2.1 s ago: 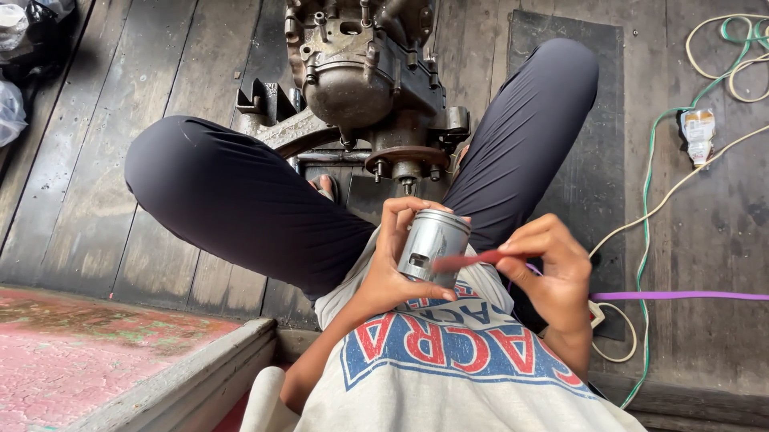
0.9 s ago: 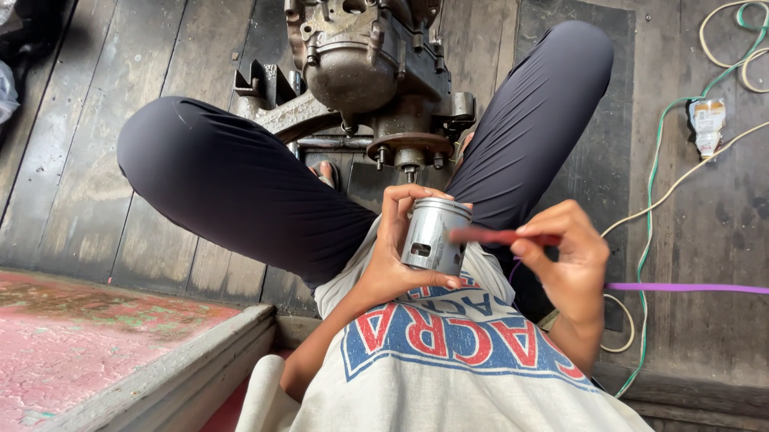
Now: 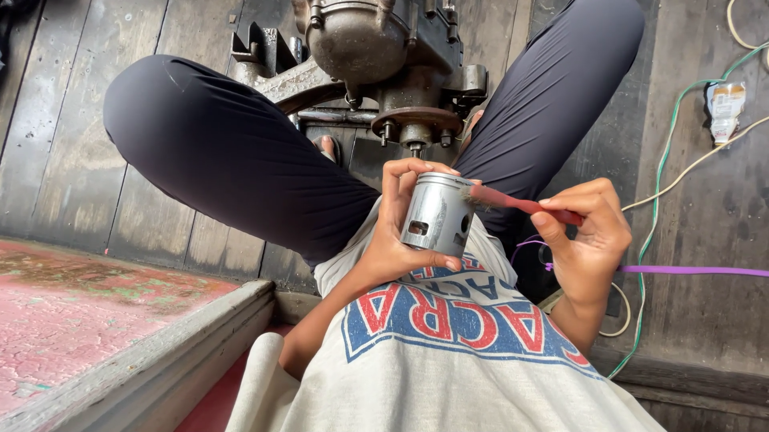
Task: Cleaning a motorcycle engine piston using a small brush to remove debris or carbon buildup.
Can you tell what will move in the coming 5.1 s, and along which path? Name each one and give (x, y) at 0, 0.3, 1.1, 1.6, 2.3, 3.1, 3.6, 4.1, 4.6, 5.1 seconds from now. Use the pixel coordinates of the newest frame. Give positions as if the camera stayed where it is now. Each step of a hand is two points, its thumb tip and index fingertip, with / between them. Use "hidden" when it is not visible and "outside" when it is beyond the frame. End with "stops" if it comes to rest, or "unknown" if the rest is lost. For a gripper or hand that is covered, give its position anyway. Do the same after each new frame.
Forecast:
small red brush: (526, 205) (520, 211) (524, 209) (528, 206) (522, 212) (522, 207) (518, 209) (502, 227) (522, 201) (518, 206)
left hand: (467, 271)/(428, 171) (461, 266)/(427, 170) (472, 269)/(452, 180) (473, 264)/(455, 176) (473, 264)/(456, 182) (474, 259)/(458, 181) (468, 250)/(455, 180) (465, 249)/(456, 183) (473, 253)/(460, 180) (470, 253)/(458, 182)
right hand: (530, 213)/(540, 206) (523, 218)/(543, 210) (527, 214)/(547, 206) (529, 213)/(551, 203) (525, 220)/(546, 208) (525, 218)/(546, 205) (520, 218)/(542, 204) (511, 234)/(525, 219) (524, 208)/(546, 196) (520, 216)/(540, 203)

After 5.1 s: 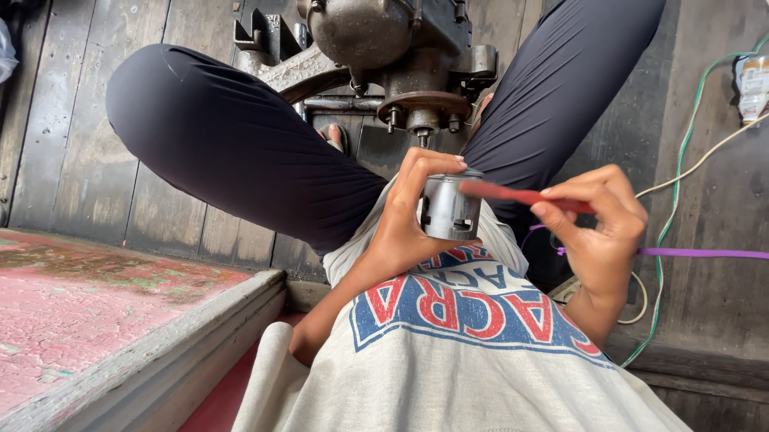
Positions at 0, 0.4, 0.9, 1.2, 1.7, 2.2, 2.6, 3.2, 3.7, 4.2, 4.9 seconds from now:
small red brush: (526, 197) (524, 207) (525, 206) (510, 217) (533, 194) (516, 220) (507, 239) (500, 228) (502, 228) (506, 228) (514, 221)
left hand: (478, 245)/(464, 172) (478, 244)/(465, 173) (478, 243)/(466, 171) (484, 235)/(465, 170) (476, 243)/(463, 171) (475, 243)/(466, 175) (472, 245)/(463, 175) (467, 233)/(459, 172) (479, 234)/(458, 170) (471, 232)/(460, 168) (460, 225)/(449, 163)
right hand: (529, 207)/(550, 193) (531, 218)/(548, 202) (532, 214)/(549, 200) (520, 218)/(535, 209) (536, 203)/(556, 192) (527, 229)/(541, 213) (520, 247)/(529, 228) (510, 237)/(523, 219) (512, 238)/(527, 217) (516, 235)/(532, 218) (526, 228)/(542, 213)

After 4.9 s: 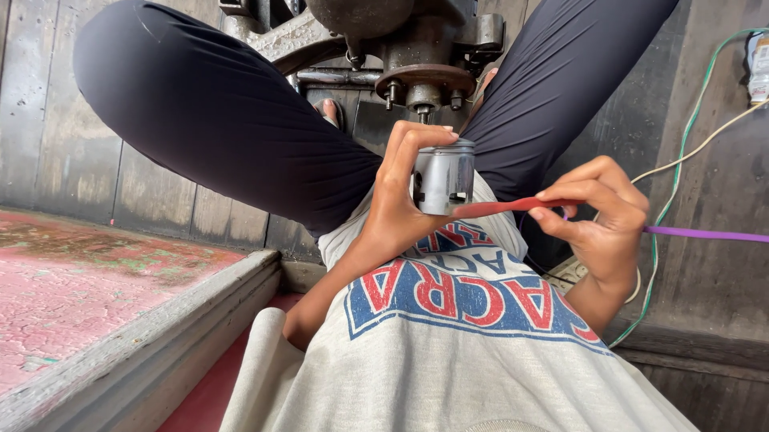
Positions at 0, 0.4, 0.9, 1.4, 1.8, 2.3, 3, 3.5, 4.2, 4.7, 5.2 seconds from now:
small red brush: (517, 204) (505, 210) (506, 210) (497, 206) (523, 191) (511, 195) (491, 206) (490, 205) (507, 204) (505, 205) (499, 210)
left hand: (462, 207)/(453, 140) (485, 216)/(460, 144) (492, 214)/(466, 142) (482, 210)/(459, 147) (473, 204)/(448, 138) stops
right hand: (528, 211)/(547, 196) (514, 217)/(530, 199) (512, 209)/(528, 198) (504, 206)/(520, 198) (535, 193)/(548, 186) (521, 196)/(534, 189) (497, 205)/(510, 197) (498, 205)/(512, 197) (516, 204)/(529, 196) (513, 206)/(524, 197) (508, 211)/(518, 201)

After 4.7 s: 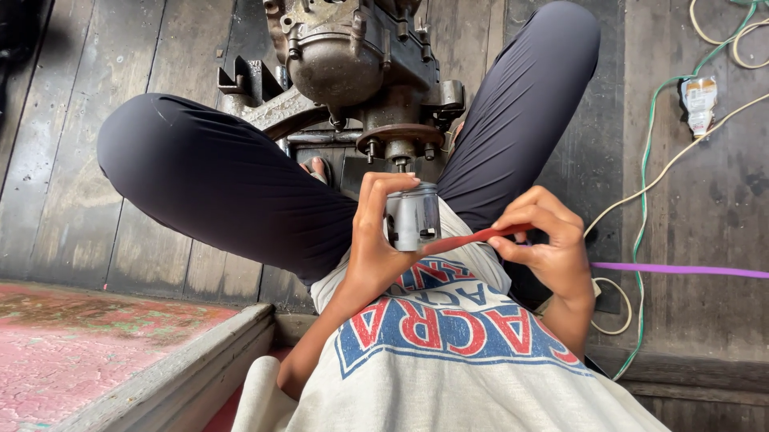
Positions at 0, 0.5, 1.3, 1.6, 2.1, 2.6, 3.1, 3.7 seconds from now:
small red brush: (478, 236) (473, 241) (473, 243) (476, 237) (472, 233) (475, 234) (471, 232) (486, 206)
right hand: (485, 236)/(494, 228) (481, 241)/(489, 231) (477, 243)/(487, 233) (482, 238)/(494, 230) (480, 234)/(489, 225) (482, 234)/(493, 226) (479, 232)/(488, 223) (493, 205)/(502, 199)

